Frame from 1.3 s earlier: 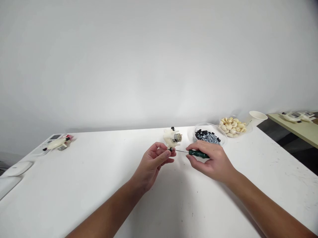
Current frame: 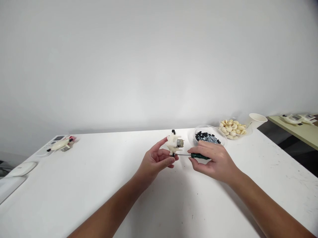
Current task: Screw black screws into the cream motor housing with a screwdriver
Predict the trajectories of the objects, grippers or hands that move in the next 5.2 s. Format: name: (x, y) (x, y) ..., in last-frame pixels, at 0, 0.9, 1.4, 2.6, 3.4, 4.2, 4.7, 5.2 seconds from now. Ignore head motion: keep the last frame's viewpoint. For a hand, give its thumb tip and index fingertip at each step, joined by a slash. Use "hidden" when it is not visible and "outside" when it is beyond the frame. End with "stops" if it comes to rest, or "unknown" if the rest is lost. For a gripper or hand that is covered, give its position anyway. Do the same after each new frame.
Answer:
cream motor housing: (174, 143) (174, 143) (174, 145) (175, 144) (178, 148) (176, 150) (175, 150) (172, 150)
green-handled screwdriver: (195, 155) (196, 158) (196, 158) (196, 157) (193, 157) (187, 156) (187, 158) (187, 160)
left hand: (175, 158)/(168, 138) (173, 158)/(171, 141) (174, 159)/(173, 142) (175, 158)/(168, 141) (174, 159)/(171, 147) (173, 155)/(169, 150) (171, 163)/(173, 160) (171, 160)/(175, 162)
right hand: (193, 157)/(190, 155) (192, 160)/(191, 159) (193, 160)/(192, 160) (192, 160)/(193, 161) (190, 159)/(191, 161) (183, 158)/(186, 159) (185, 161)/(184, 157) (182, 162)/(176, 155)

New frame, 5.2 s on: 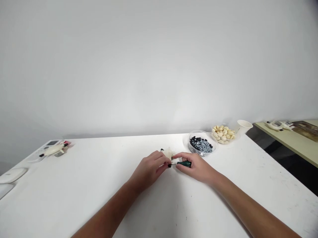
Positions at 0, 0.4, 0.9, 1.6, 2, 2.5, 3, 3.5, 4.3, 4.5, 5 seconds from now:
cream motor housing: (168, 155) (168, 153) (157, 164) (159, 168) (160, 169) (162, 170) (164, 172) (156, 160) (166, 169) stops
green-handled screwdriver: (182, 163) (183, 159) (183, 156) (180, 163) (179, 162) (179, 163) (180, 163) (192, 150) (193, 146) stops
left hand: (167, 164)/(170, 166) (165, 156)/(164, 155) (158, 149)/(160, 152) (163, 152)/(165, 159) (164, 154)/(164, 159) (164, 153)/(168, 161) (165, 153)/(169, 164) (152, 144)/(163, 148) (147, 141)/(156, 149) (143, 140)/(140, 162) (141, 139)/(147, 150)
right hand: (177, 166)/(172, 160) (182, 163)/(181, 160) (182, 159)/(179, 155) (178, 166)/(177, 164) (179, 166)/(176, 163) (180, 165)/(176, 163) (180, 167)/(176, 164) (187, 152)/(186, 151) (190, 146)/(188, 145) stops

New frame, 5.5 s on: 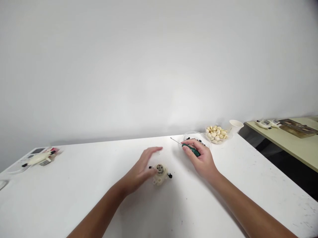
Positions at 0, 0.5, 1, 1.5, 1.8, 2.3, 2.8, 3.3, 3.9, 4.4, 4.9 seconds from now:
cream motor housing: (160, 174) (149, 157) (149, 155) (150, 156) (150, 156) (150, 163) (155, 167) (154, 168) (156, 168) stops
green-handled screwdriver: (187, 146) (186, 146) (183, 150) (183, 150) (183, 150) (180, 152) (180, 157) (176, 164) stops
left hand: (157, 169)/(160, 148) (158, 160)/(155, 161) (142, 148)/(156, 152) (142, 148)/(160, 158) (143, 147)/(157, 154) (149, 163)/(158, 157) (152, 152)/(164, 153) (162, 167)/(163, 163) (163, 171)/(163, 165) (162, 174)/(164, 164) (160, 180)/(165, 166)
right hand: (185, 147)/(183, 146) (187, 147)/(186, 153) (184, 151)/(185, 159) (184, 152)/(185, 158) (183, 152)/(185, 157) (181, 154)/(183, 160) (177, 160)/(176, 160) (173, 167)/(177, 170) (172, 168)/(170, 165) (173, 168)/(170, 166) (174, 168)/(169, 161)

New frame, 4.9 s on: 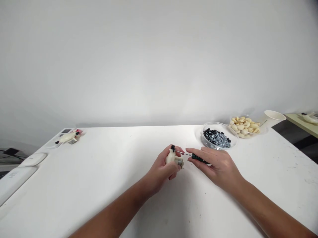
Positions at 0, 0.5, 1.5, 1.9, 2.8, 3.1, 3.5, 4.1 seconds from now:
cream motor housing: (173, 159) (177, 166) (182, 190) (183, 187) (184, 176) (184, 173) (185, 179) (187, 180)
green-handled screwdriver: (195, 157) (209, 171) (223, 193) (224, 206) (212, 175) (209, 163) (211, 166) (215, 179)
left hand: (177, 169)/(182, 156) (181, 174)/(181, 159) (190, 200)/(188, 179) (201, 201)/(190, 179) (188, 190)/(190, 167) (187, 192)/(189, 162) (188, 197)/(189, 162) (193, 199)/(196, 161)
right hand: (193, 159)/(188, 152) (188, 170)/(191, 167) (193, 195)/(192, 179) (194, 195)/(190, 195) (192, 175)/(189, 170) (189, 166)/(190, 167) (190, 168)/(189, 171) (188, 187)/(187, 173)

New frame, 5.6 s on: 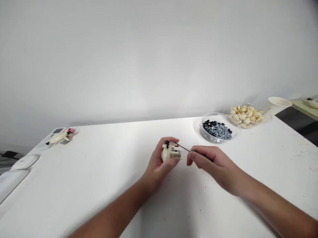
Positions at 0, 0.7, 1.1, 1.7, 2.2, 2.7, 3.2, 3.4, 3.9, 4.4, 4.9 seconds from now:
left hand: (178, 158)/(177, 143) (179, 161)/(178, 147) (177, 164)/(177, 147) (178, 164)/(178, 147) (176, 163)/(179, 146) (177, 160)/(178, 146) (178, 160)/(179, 146) (178, 159)/(178, 146) (178, 159)/(178, 145) (179, 161)/(179, 146) (180, 163)/(180, 149)
right hand: (189, 153)/(191, 168) (189, 155)/(200, 171) (190, 157)/(199, 170) (187, 157)/(197, 161) (191, 153)/(192, 167) (189, 154)/(191, 166) (190, 154)/(191, 165) (190, 154)/(191, 166) (189, 154)/(191, 166) (192, 154)/(197, 171) (189, 156)/(208, 166)

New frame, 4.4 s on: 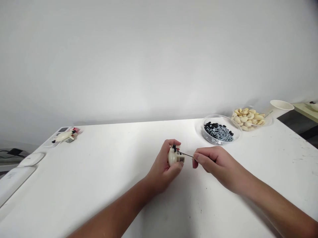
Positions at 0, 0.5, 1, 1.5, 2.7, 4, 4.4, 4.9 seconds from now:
cream motor housing: (174, 157) (175, 158) (175, 157) (172, 155) (174, 157) (173, 156) (180, 164) (181, 163)
left hand: (180, 162)/(180, 147) (181, 164)/(182, 150) (180, 162)/(182, 150) (179, 162)/(179, 146) (177, 164)/(180, 148) (180, 164)/(179, 147) (192, 169)/(188, 158) (193, 170)/(190, 156)
right hand: (193, 155)/(197, 172) (191, 157)/(209, 168) (192, 158)/(202, 162) (192, 156)/(201, 167) (192, 157)/(197, 158) (192, 157)/(197, 157) (184, 163)/(183, 158) (191, 163)/(183, 153)

